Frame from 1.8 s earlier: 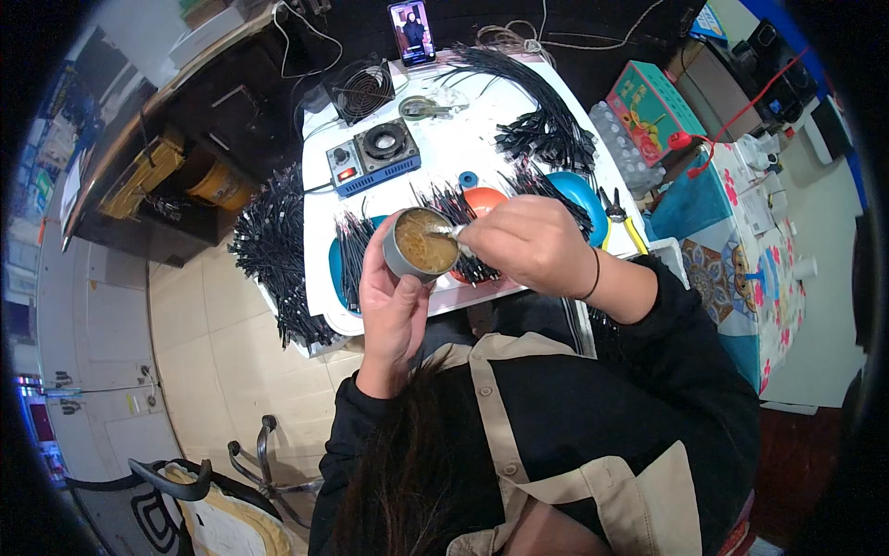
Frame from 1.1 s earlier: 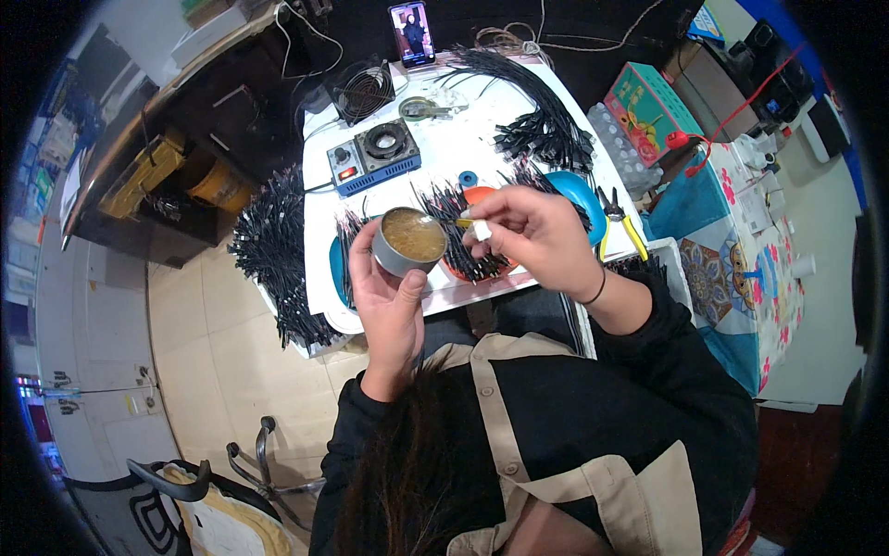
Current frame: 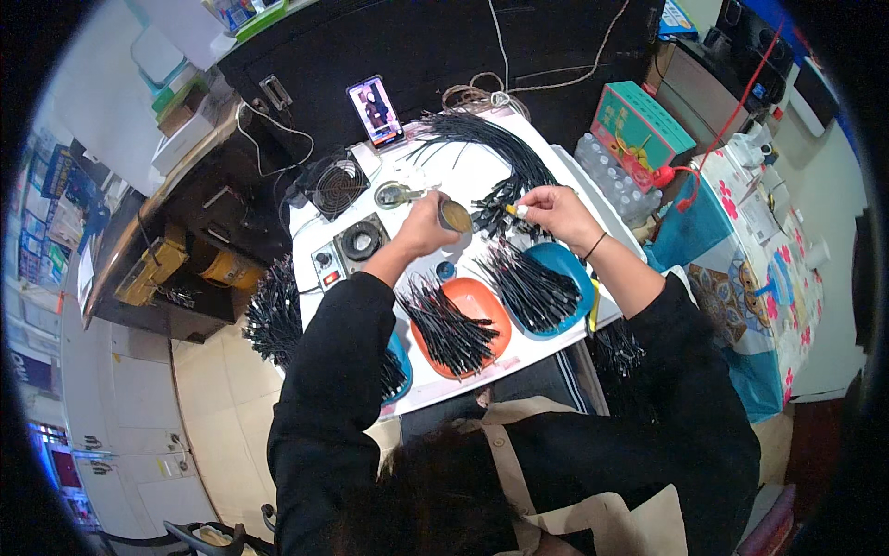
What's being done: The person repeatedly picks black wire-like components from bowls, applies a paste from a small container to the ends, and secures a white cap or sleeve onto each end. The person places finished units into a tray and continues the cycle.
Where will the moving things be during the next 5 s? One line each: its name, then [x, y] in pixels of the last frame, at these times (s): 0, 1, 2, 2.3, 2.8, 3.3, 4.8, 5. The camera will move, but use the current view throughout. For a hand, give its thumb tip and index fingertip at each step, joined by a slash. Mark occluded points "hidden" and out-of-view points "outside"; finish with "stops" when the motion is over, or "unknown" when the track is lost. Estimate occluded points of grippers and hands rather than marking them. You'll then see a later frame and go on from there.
small yellow-handled scraper: [511, 210] [408, 193] stops
short black cable: hidden hidden [365, 303] [356, 313] [403, 403] [427, 384] [411, 378] [411, 372]
left hand: [455, 238]/[445, 201] [346, 358]/[343, 367] [327, 392]/[335, 388] [310, 395]/[306, 380] [386, 380]/[396, 358] [427, 383]/[432, 368] [401, 359]/[407, 349] [398, 354]/[405, 344]
right hand: [520, 213]/[515, 208] [443, 219]/[448, 216] [356, 299]/[369, 283] [343, 295]/[351, 290] [407, 383]/[399, 376] [436, 367]/[427, 360] [457, 311]/[463, 305] [454, 305]/[460, 301]

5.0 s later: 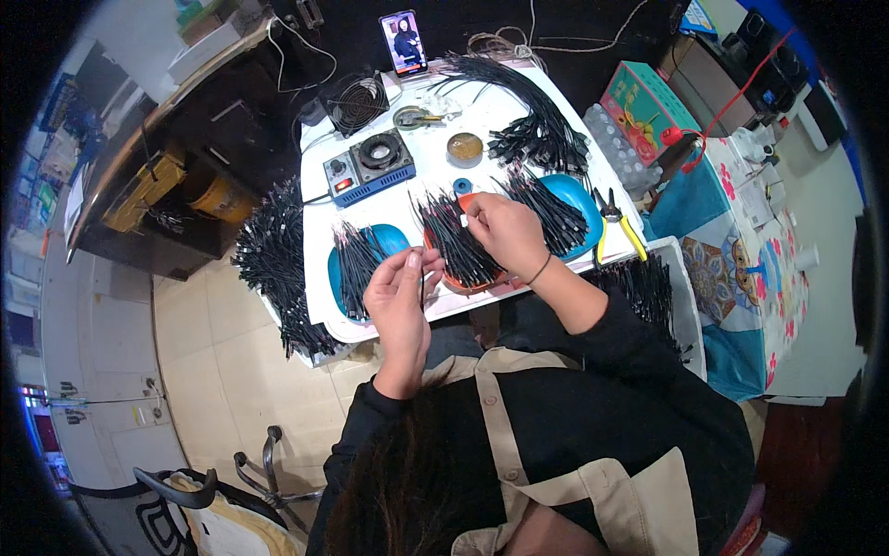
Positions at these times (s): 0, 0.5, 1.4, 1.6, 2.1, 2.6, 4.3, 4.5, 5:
short black cable: [422, 278] [448, 260] [462, 273] [471, 282] [472, 270] [476, 268] [464, 257] [462, 256] [458, 261]
short black cable: [460, 211] [454, 255] [464, 270] [472, 279] [473, 270] [477, 271] [466, 257] [464, 256] [460, 262]
left hand: [412, 256]/[418, 249] [437, 242]/[442, 233] [455, 262]/[464, 261] [462, 274]/[474, 278] [472, 273]/[481, 274] [476, 251]/[485, 243] [463, 264]/[475, 266] [462, 264]/[474, 267] [455, 269]/[468, 272]
right hand: [468, 219]/[475, 215] [464, 276]/[476, 268] [475, 250]/[464, 241] [483, 260]/[467, 252] [537, 196]/[542, 197] [558, 189]/[558, 180] [552, 124]/[559, 121] stops

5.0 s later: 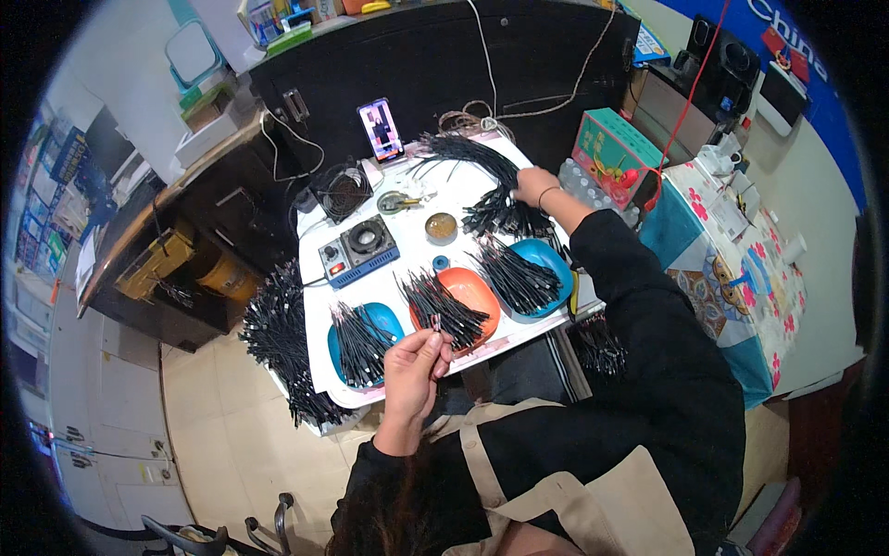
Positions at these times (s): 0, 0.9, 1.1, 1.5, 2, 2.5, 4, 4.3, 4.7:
short black cable: [438, 329] [438, 283] [415, 295] [374, 351] [460, 396] [484, 381] [422, 335] [417, 315] [399, 327]
short black cable: [439, 329] [441, 286] [418, 298] [376, 353] [462, 396] [484, 381] [422, 335] [417, 315] [399, 327]
long black USB cable: [511, 188] [503, 169] [448, 352] [424, 410] [477, 450] [489, 440] hidden hidden hidden
left hand: [435, 336]/[447, 338] [424, 249]/[438, 243] [390, 265]/[407, 262] [353, 331]/[371, 332] [452, 401]/[470, 403] [482, 379]/[490, 364] [416, 338]/[429, 339] [413, 319]/[425, 324] [395, 315]/[405, 320]
right hand: [517, 193]/[523, 186] [529, 179]/[538, 178] [491, 376]/[495, 362] [489, 403]/[486, 389] [508, 337]/[486, 328] [505, 375]/[502, 365] [440, 221]/[421, 199] [416, 152]/[398, 151] [421, 135]/[416, 132]

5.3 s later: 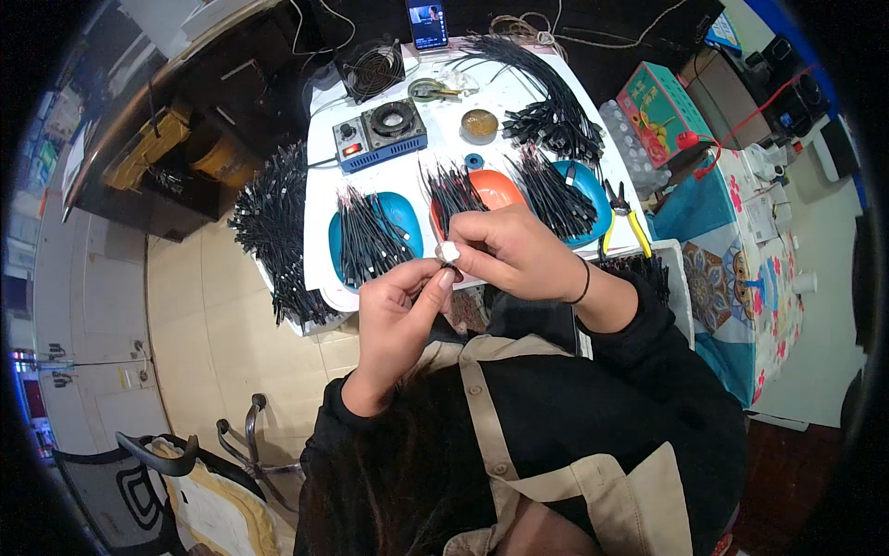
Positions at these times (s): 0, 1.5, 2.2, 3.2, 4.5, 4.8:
short black cable: [449, 271] [457, 270] [461, 284] [451, 297] stops
short black cable: [449, 271] hidden hidden [451, 297] stops
left hand: [448, 276]/[458, 274] [444, 298]/[447, 264] [454, 292]/[459, 279] [432, 299]/[448, 292] [451, 311]/[460, 298] unknown
right hand: [456, 254]/[470, 254] [469, 265]/[468, 266] [478, 276]/[472, 283] [486, 291]/[474, 274] [475, 305]/[472, 297] [487, 296]/[478, 276]

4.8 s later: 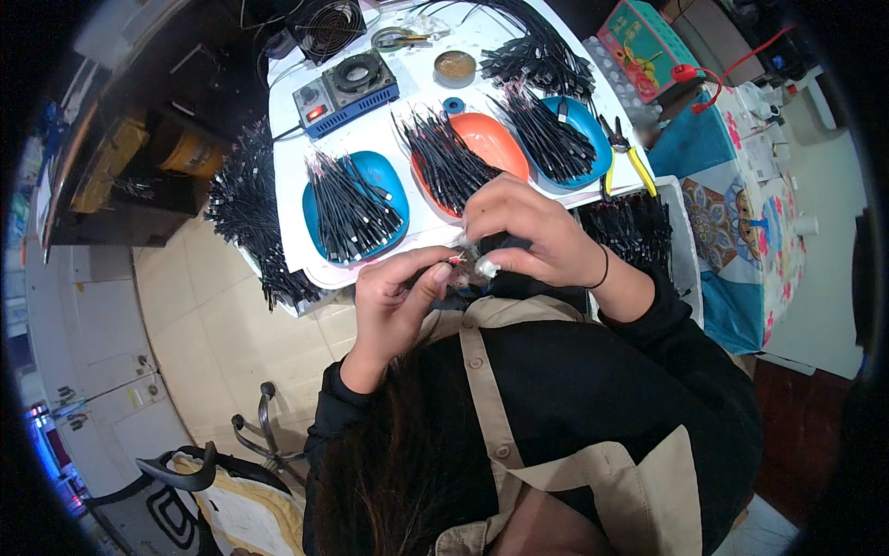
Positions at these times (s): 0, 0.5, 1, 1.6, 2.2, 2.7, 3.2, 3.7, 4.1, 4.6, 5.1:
short black cable: [453, 263] [436, 203] [445, 69] [439, 75] [434, 69] [333, 84] [347, 78] [342, 78] [315, 67] [759, 234] hidden
short black cable: [453, 263] [436, 203] hidden hidden hidden hidden hidden hidden hidden hidden hidden
right hand: [487, 255]/[475, 234] [510, 203]/[500, 178] [522, 215]/[511, 205] [519, 214]/[511, 203] [521, 213]/[511, 205] [501, 233]/[492, 225] [499, 232]/[492, 223] [507, 229]/[500, 219] [500, 214]/[474, 155] [737, 252]/[725, 240] [651, 213]/[656, 214]

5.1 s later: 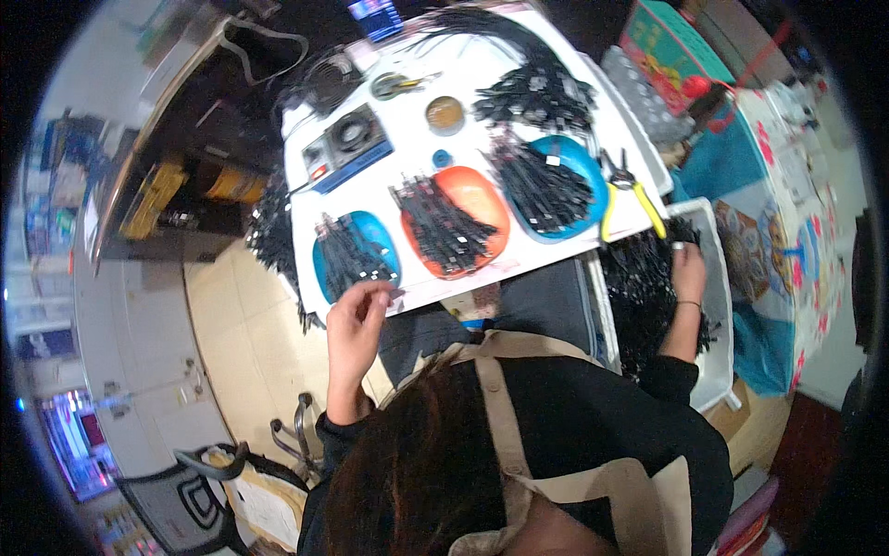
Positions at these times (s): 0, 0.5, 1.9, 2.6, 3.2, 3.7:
short black cable: hidden [342, 224] [374, 260] [410, 310] stops
short black cable: hidden hidden [439, 182] [414, 314] [415, 311] [414, 307]
left hand: [384, 296]/[388, 289] [371, 230]/[360, 237] [365, 252]/[379, 246] [394, 271]/[402, 252] [400, 296]/[416, 293] [407, 307]/[423, 298]
right hand: [675, 245]/[681, 244] [486, 210]/[486, 200] [451, 190]/[451, 184] [419, 285]/[426, 274] [415, 284]/[410, 272] [420, 290]/[411, 283]

